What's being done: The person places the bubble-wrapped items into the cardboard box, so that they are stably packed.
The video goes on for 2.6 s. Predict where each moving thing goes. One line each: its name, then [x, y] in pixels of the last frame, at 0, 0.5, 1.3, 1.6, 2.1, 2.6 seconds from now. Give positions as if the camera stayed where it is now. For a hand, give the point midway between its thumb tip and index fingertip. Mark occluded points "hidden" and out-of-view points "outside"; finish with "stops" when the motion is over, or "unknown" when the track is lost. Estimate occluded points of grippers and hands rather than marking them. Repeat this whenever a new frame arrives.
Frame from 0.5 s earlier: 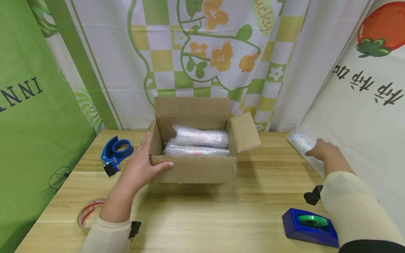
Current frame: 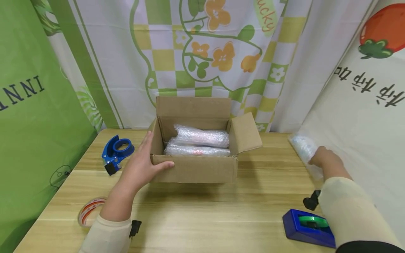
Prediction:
bubble-wrapped item with blue pattern: [306, 152] [302, 150] [268, 99] [234, 94] [194, 132] hidden

